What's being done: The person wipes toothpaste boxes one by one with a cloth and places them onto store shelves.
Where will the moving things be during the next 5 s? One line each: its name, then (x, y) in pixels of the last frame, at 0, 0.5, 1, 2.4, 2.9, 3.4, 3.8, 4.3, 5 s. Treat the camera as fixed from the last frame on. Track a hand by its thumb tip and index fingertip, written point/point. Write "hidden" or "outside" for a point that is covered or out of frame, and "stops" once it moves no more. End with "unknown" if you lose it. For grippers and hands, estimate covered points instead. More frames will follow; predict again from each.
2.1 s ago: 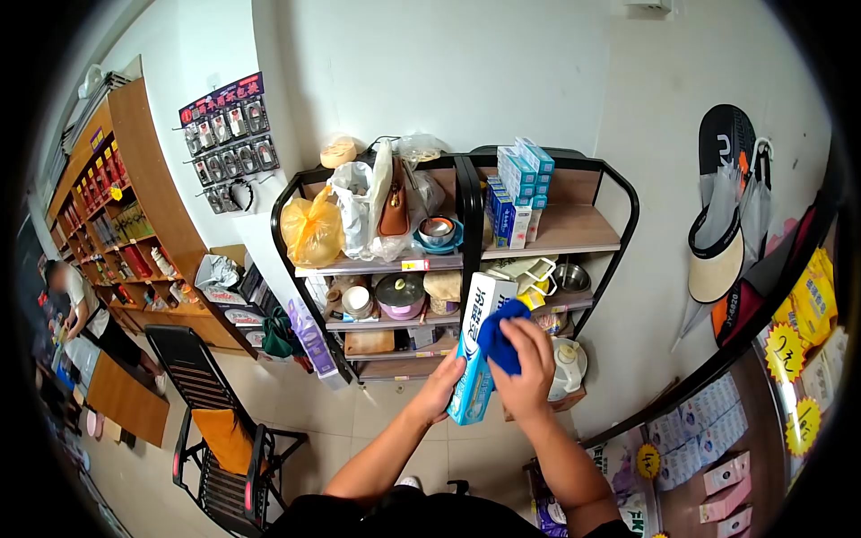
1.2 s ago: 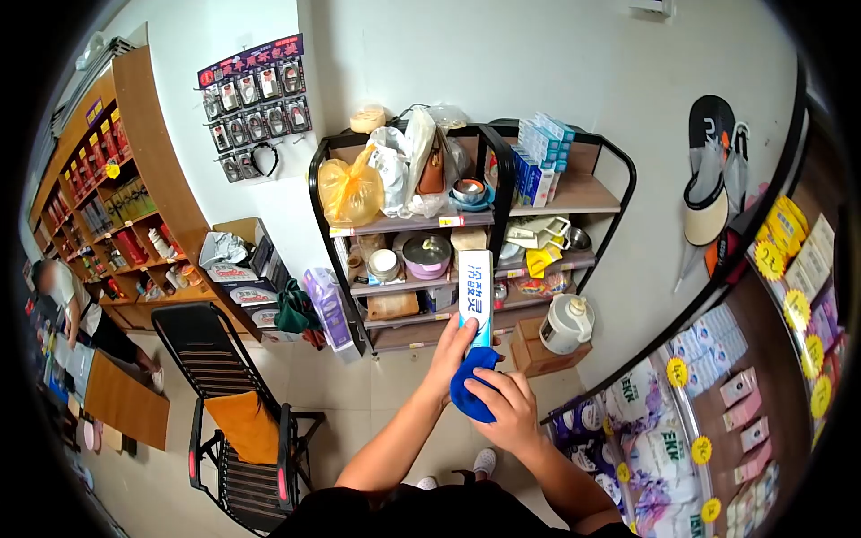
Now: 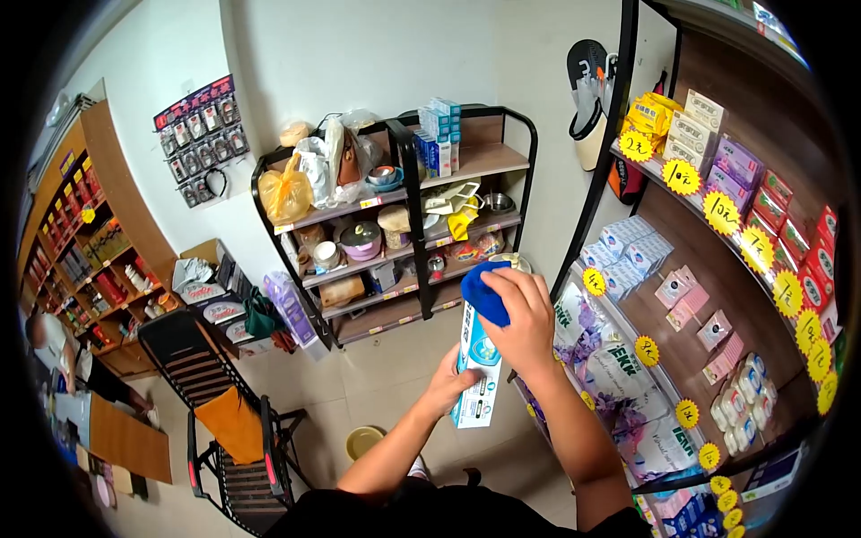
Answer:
blue and white toothpaste box: (479, 358) (438, 357) (444, 396) (517, 530) outside outside (679, 537) (713, 497) (687, 527)
blue cloth: (486, 292) (480, 462) (432, 489) hidden hidden hidden hidden hidden hidden
left hand: (471, 375)/(485, 338) (440, 380)/(466, 364) (398, 462)/(427, 432) outside unknown
right hand: (486, 309)/(488, 275) (480, 475)/(479, 466) (426, 497)/(424, 491) unknown

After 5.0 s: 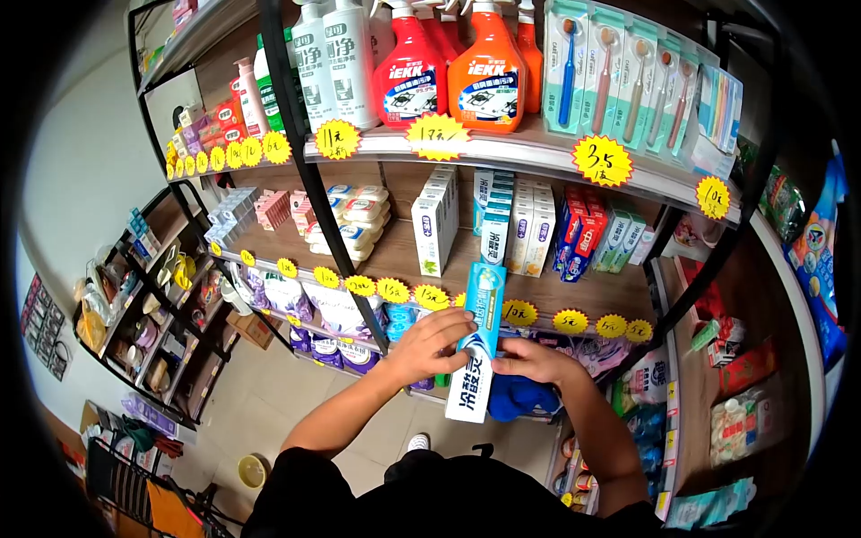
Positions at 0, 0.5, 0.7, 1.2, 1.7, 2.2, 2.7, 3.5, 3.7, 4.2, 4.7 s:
blue and white toothpaste box: (476, 342) (503, 321) (502, 322) (518, 395) (530, 452) (530, 452) (530, 452) (529, 458) (522, 458) (502, 453) (431, 428)
blue cloth: (518, 397) (480, 377) (471, 372) (498, 365) (524, 494) (489, 502) (502, 498) (511, 499) (518, 491) (512, 447) (475, 446)
left hand: (465, 351)/(467, 350) (422, 336)/(430, 316) (438, 346)/(429, 314) (503, 352)/(509, 319) (454, 406)/(459, 416) (468, 466)/(464, 472) (499, 469)/(499, 463) (507, 464)/(509, 458) (504, 466)/(505, 459) (498, 466)/(506, 449) (440, 447)/(454, 420)
right hand: (491, 362)/(477, 355) (481, 339)/(478, 324) (472, 337)/(470, 324) (488, 369)/(495, 352) (540, 476)/(532, 481) (510, 502)/(495, 495) (512, 498)/(508, 494) (518, 499)/(517, 498) (523, 492)/(526, 489) (498, 475)/(509, 454) (473, 454)/(492, 437)

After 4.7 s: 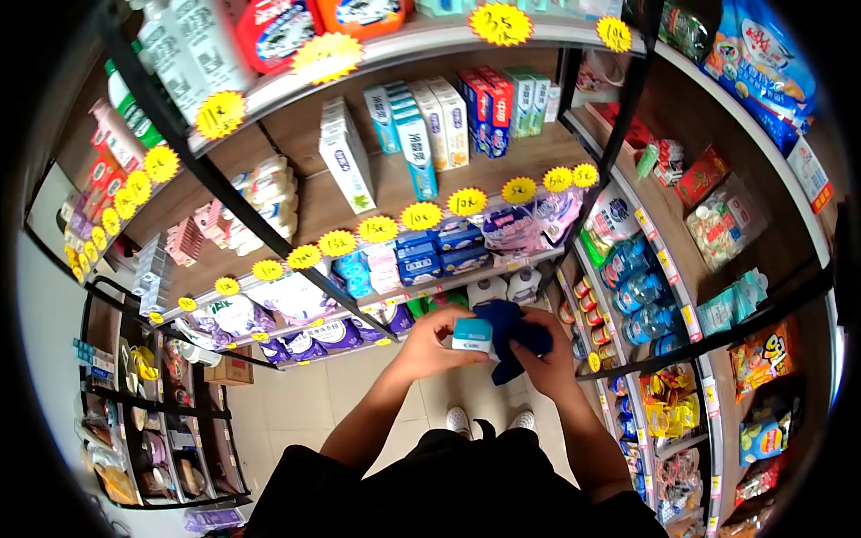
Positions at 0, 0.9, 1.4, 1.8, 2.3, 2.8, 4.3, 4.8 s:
blue and white toothpaste box: (472, 335) (478, 241) (454, 210) (403, 175) (376, 153) (387, 136) (392, 139) (383, 129)
blue cloth: (511, 336) (539, 303) (515, 281) (474, 264) (446, 249) (466, 253) (479, 250) (473, 266)
left hand: (480, 358)/(476, 323) (414, 197)/(448, 146) (405, 144)/(427, 127) (391, 123)/(374, 107) (379, 125)/(359, 110) (383, 113)/(364, 106) (380, 107)/(371, 108) (406, 200)/(402, 196)
right hand: (514, 346)/(523, 318) (524, 289)/(495, 260) (489, 270)/(469, 253) (445, 252)/(439, 236) (416, 227)/(420, 219) (439, 232)/(440, 226) (455, 233)/(453, 233) (458, 232)/(454, 246)

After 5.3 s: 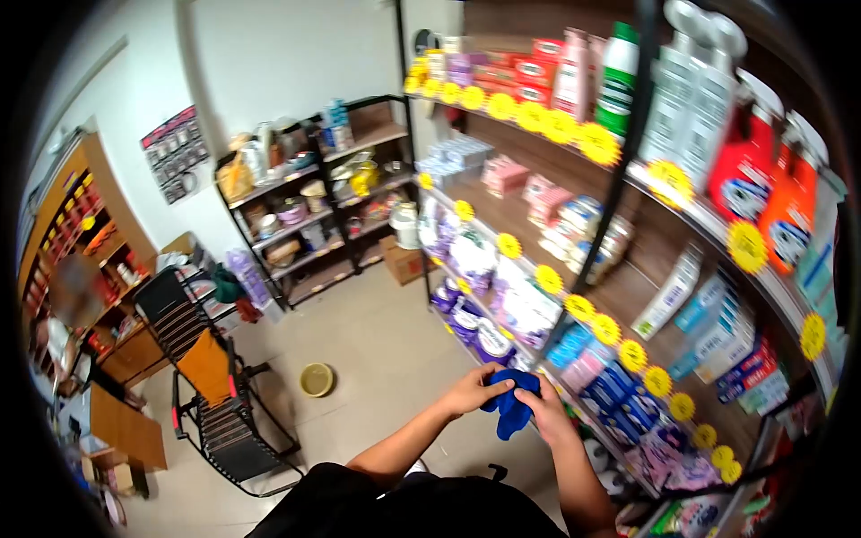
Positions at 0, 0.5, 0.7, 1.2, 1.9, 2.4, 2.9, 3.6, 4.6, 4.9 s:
blue cloth: (513, 399) (349, 326) (334, 299) (331, 222) (334, 169) (347, 150) (351, 137) (357, 112) (331, 123) (319, 125)
left hand: (512, 383)/(510, 379) (345, 308)/(347, 312) (329, 290)/(332, 295) (326, 213)/(329, 216) (326, 157)/(328, 161) (335, 105)/(331, 107) (343, 95)/(327, 98) (330, 90)/(334, 93) (320, 105)/(325, 106) (318, 113)/(326, 114)
right hand: (518, 392)/(519, 376) (352, 317)/(355, 315) (338, 284)/(340, 286) (334, 216)/(330, 220) (338, 163)/(337, 166) (352, 144)/(347, 147) (355, 132)/(353, 135) (358, 111)/(359, 110) (334, 125)/(333, 118) (317, 134)/(314, 123)

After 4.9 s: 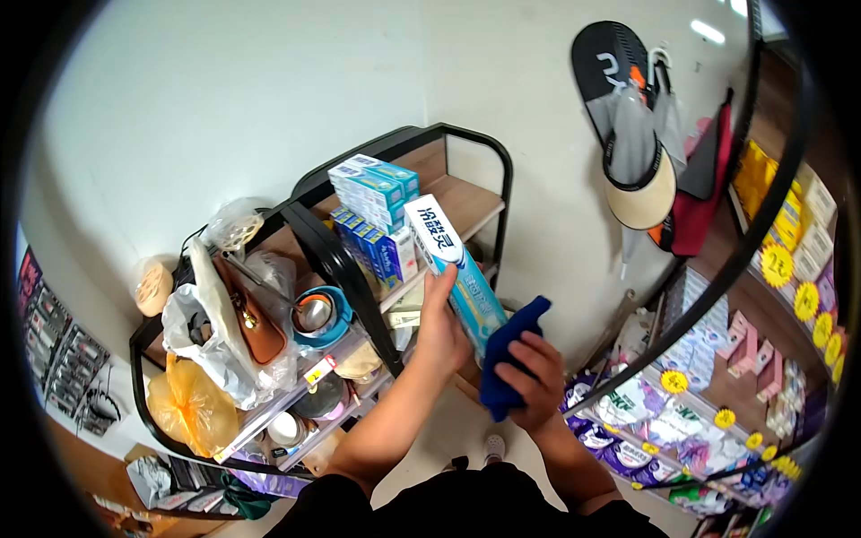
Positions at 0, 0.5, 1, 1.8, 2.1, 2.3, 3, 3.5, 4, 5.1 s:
blue cloth: (511, 359) (590, 410) (710, 466) outside hidden hidden hidden hidden hidden hidden
blue and white toothpaste box: (456, 273) (578, 381) (663, 469) (730, 514) (723, 529) (730, 522) hidden hidden hidden hidden
left hand: (438, 266)/(462, 260) (558, 386)/(578, 363) (668, 463)/(677, 446) (732, 515)/(734, 517) (737, 517)/(737, 523) (746, 506)/(746, 512) unknown
right hand: (499, 386)/(500, 365) (578, 434)/(584, 408) (696, 487)/(714, 467) outside unknown

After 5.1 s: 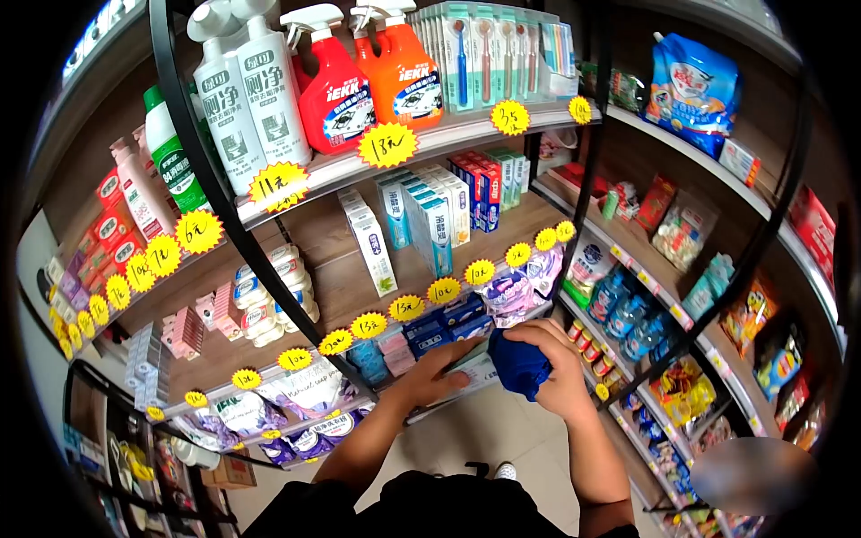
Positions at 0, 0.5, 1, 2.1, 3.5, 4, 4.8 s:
blue cloth: (519, 360) (538, 317) (488, 315) (492, 247) (487, 255) (494, 252) (407, 407)
blue and white toothpaste box: (468, 375) (509, 341) (455, 293) (415, 202) (408, 207) (408, 204) (392, 212)
left hand: (470, 377)/(477, 338) (466, 336)/(493, 327) (437, 300)/(440, 298) (409, 228)/(390, 217) (400, 219)/(385, 204) (404, 232)/(379, 217) (387, 408)/(387, 407)
right hand: (515, 369)/(509, 335) (527, 308)/(523, 288) (468, 302)/(473, 302) (477, 232)/(477, 234) (472, 242)/(473, 244) (480, 241)/(481, 242) (388, 398)/(386, 396)

